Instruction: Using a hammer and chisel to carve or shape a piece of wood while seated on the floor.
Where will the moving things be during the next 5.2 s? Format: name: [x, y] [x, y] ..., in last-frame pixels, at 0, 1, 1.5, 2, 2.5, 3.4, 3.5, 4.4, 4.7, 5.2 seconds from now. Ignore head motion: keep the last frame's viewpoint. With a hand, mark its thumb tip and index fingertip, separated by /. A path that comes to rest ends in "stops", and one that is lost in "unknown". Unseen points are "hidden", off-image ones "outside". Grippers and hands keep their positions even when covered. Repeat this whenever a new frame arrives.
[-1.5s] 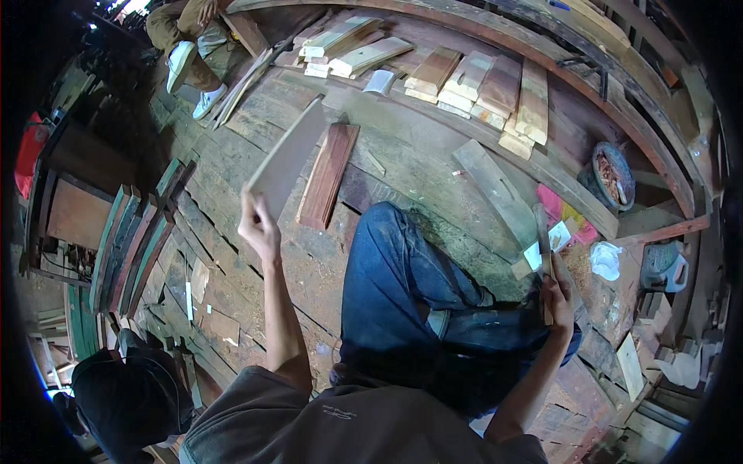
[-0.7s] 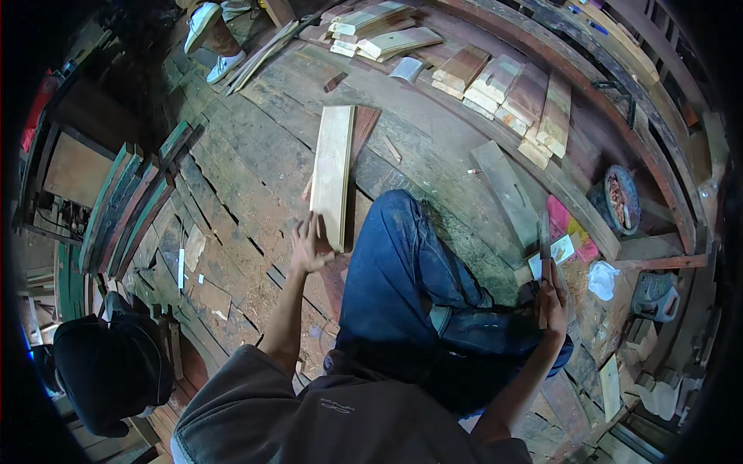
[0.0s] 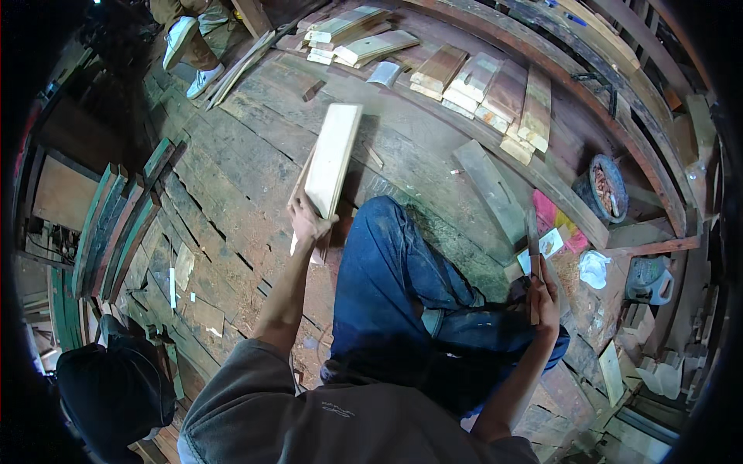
long pale wooden plank: [329, 171] [390, 128] stops
reddish-brown wooden plank: [302, 180] [331, 151] [336, 143] [344, 134] [340, 146] [355, 179] [356, 179] [353, 172] stops
wooden sanding block with grey sandpaper: [534, 264] [535, 266] [527, 272] [525, 250] [537, 284] [531, 277] [531, 277] [531, 264] [526, 266] [524, 267]
left hand: [335, 218]/[301, 189] [323, 190]/[294, 172] [319, 186]/[316, 180] [323, 180]/[311, 169] [310, 176]/[294, 163] [329, 224]/[311, 189] [331, 224]/[311, 187] [345, 210]/[314, 187] stops
right hand: [534, 281]/[538, 260] [535, 283]/[540, 263] [530, 287]/[531, 271] [514, 274]/[525, 252] [528, 291]/[532, 272] [529, 296]/[536, 277] [530, 295]/[537, 275] [528, 289]/[535, 267] [525, 288]/[531, 268] [524, 287]/[528, 268]

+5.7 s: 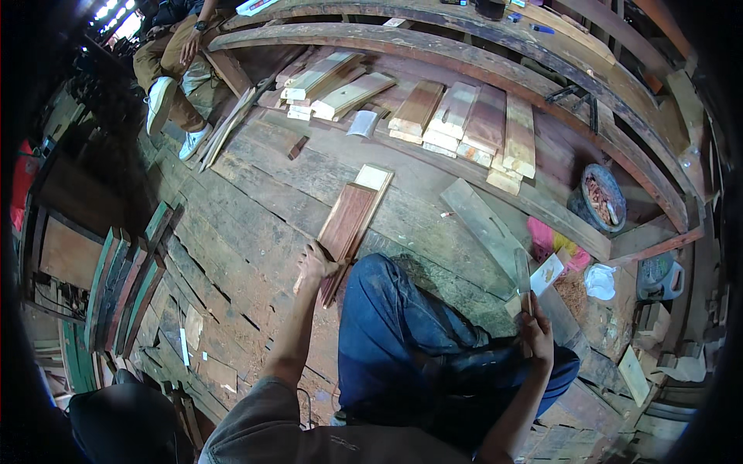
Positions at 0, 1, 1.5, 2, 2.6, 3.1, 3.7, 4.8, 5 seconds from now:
pale wooden plank with a dark knot: [354, 94] [350, 91] [362, 96] [353, 99] [463, 225] [486, 250] [501, 245] [493, 244] [480, 237]
wooden sanding block with grey sandpaper: [525, 297] [503, 291] [509, 291] [524, 313] [547, 334] [543, 341] [483, 298] [522, 248] [458, 260]
left hand: [343, 261]/[309, 240] [325, 105]/[323, 116] [346, 114]/[339, 115] [311, 132]/[310, 127] [411, 233]/[407, 220] [434, 259]/[432, 243] [445, 267]/[440, 251] [447, 268]/[444, 251] [436, 265]/[431, 247]
right hand: [526, 315]/[531, 294] [508, 310]/[512, 293] [510, 311]/[515, 293] [524, 337]/[532, 311] [540, 363]/[553, 333] [536, 368]/[549, 339] [480, 331]/[499, 294] [507, 272]/[517, 248] [473, 290]/[481, 259]

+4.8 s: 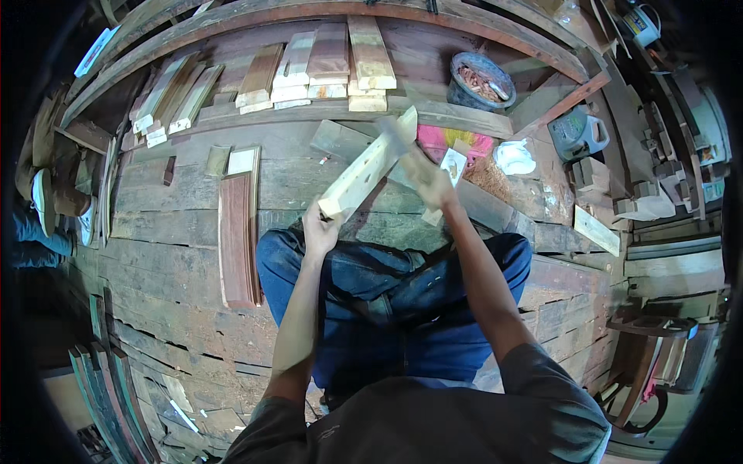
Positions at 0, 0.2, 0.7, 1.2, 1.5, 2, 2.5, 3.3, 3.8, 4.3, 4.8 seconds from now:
pale wooden plank with a dark knot: [369, 167] [353, 167] [357, 170] [359, 173] [364, 169] [365, 171] [388, 180] [385, 174] [392, 174] [384, 176] [385, 173]
wooden sanding block with grey sandpaper: [409, 159] [348, 199] [386, 160] [409, 141] [405, 149] [416, 149] [400, 194] [400, 193] [413, 161] [402, 167] [397, 182]
left hand: [343, 212]/[332, 197] [331, 214]/[318, 200] [335, 213]/[324, 194] [336, 205]/[324, 194] [333, 207]/[322, 198] [338, 207]/[327, 198] [370, 232]/[358, 213] [366, 233]/[361, 207] [374, 233]/[372, 205] [371, 234]/[365, 206] [371, 234]/[363, 206]
right hand: [405, 188]/[404, 161] [377, 220]/[370, 187] [388, 192]/[381, 164] [401, 164]/[398, 147] [403, 179]/[394, 159] [413, 179]/[411, 153] [389, 207]/[414, 189] [387, 195]/[402, 185] [397, 167]/[413, 161] [391, 173]/[412, 159] [383, 192]/[409, 169]

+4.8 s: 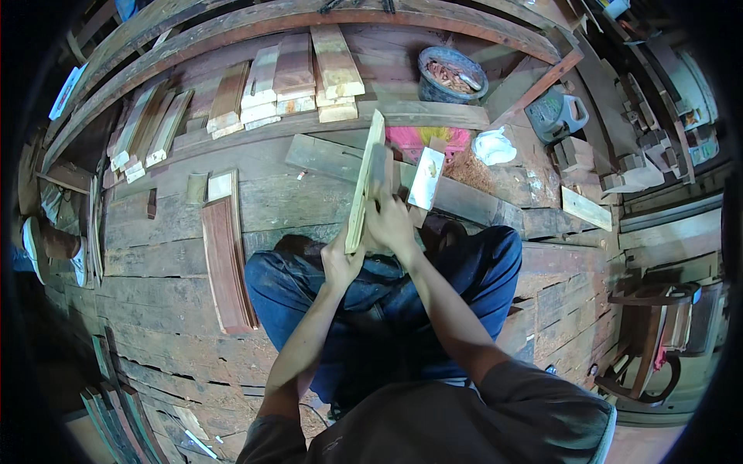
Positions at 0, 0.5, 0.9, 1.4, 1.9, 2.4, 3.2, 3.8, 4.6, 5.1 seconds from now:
pale wooden plank with a dark knot: [366, 181] [362, 182] [352, 184] [362, 181] [361, 184] [360, 185] [344, 185] [343, 185] [336, 191] [336, 190]
wooden sanding block with grey sandpaper: [380, 188] [375, 193] [370, 152] [383, 166] [377, 158] [374, 155] [423, 195] [418, 207] [348, 193] [366, 159]
left hand: [358, 244]/[348, 217] [356, 243]/[343, 217] [354, 234]/[342, 213] [358, 238]/[344, 216] [362, 242]/[348, 217] [358, 238]/[344, 216] [325, 222]/[315, 207] [320, 223]/[315, 207] [317, 220]/[308, 208] [314, 222]/[309, 208]
right hand: [366, 200]/[391, 172] [361, 209]/[381, 178] [361, 164]/[380, 142] [367, 182]/[380, 152] [367, 170]/[378, 143] [372, 176]/[375, 145] [447, 205]/[409, 188] [450, 216]/[409, 193] [365, 207]/[353, 179] [368, 177]/[362, 153]

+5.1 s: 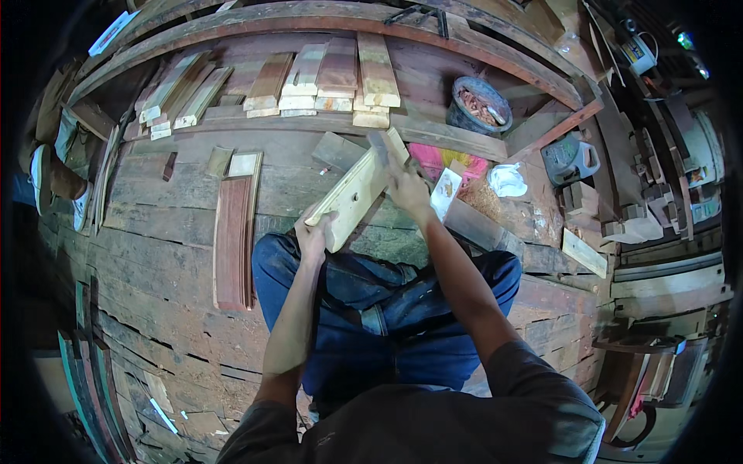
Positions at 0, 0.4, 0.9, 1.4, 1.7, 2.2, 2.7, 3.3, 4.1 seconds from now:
pale wooden plank with a dark knot: [356, 189] [353, 191] [353, 193] [371, 192] [379, 190] [390, 188] [402, 188] [401, 185] [385, 186]
wooden sanding block with grey sandpaper: [390, 166] [385, 163] [379, 177] [407, 174] [400, 189] [407, 195] [423, 184] [422, 179] [405, 182]
left hand: [330, 216]/[327, 201] [326, 217]/[324, 201] [331, 216]/[327, 200] [353, 221]/[345, 203] [369, 231]/[358, 207] [379, 242]/[372, 211] [382, 250]/[380, 216] [380, 245]/[377, 214] [373, 243]/[368, 213]
right hand: [389, 183]/[387, 160] [389, 180]/[385, 157] [390, 192]/[391, 170] [391, 178]/[396, 174] [390, 181]/[399, 182] [408, 180]/[415, 187] [414, 175]/[429, 174] [412, 171]/[421, 173] [400, 186]/[408, 178]

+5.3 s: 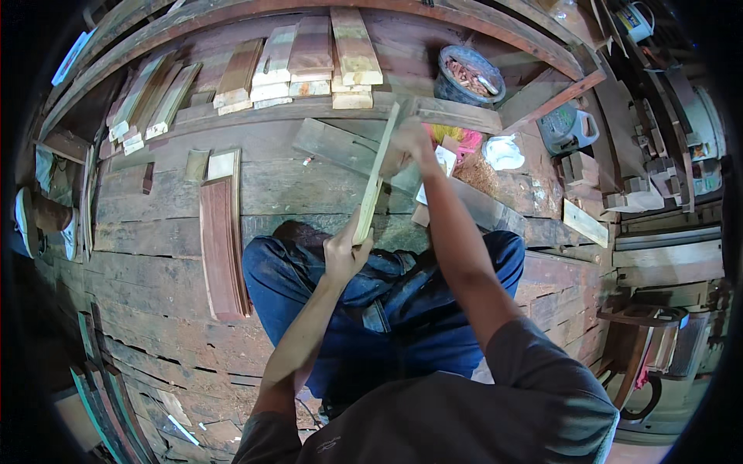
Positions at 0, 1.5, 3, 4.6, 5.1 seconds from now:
wooden sanding block with grey sandpaper: [399, 139] [414, 177] [407, 201] [405, 155] [407, 146]
left hand: [366, 235]/[356, 207] [342, 218]/[330, 198] [372, 237]/[364, 212] stops
right hand: [388, 141]/[398, 139] [415, 172]/[420, 171] [407, 192]/[417, 195] [398, 145]/[401, 161] [403, 132]/[404, 148]

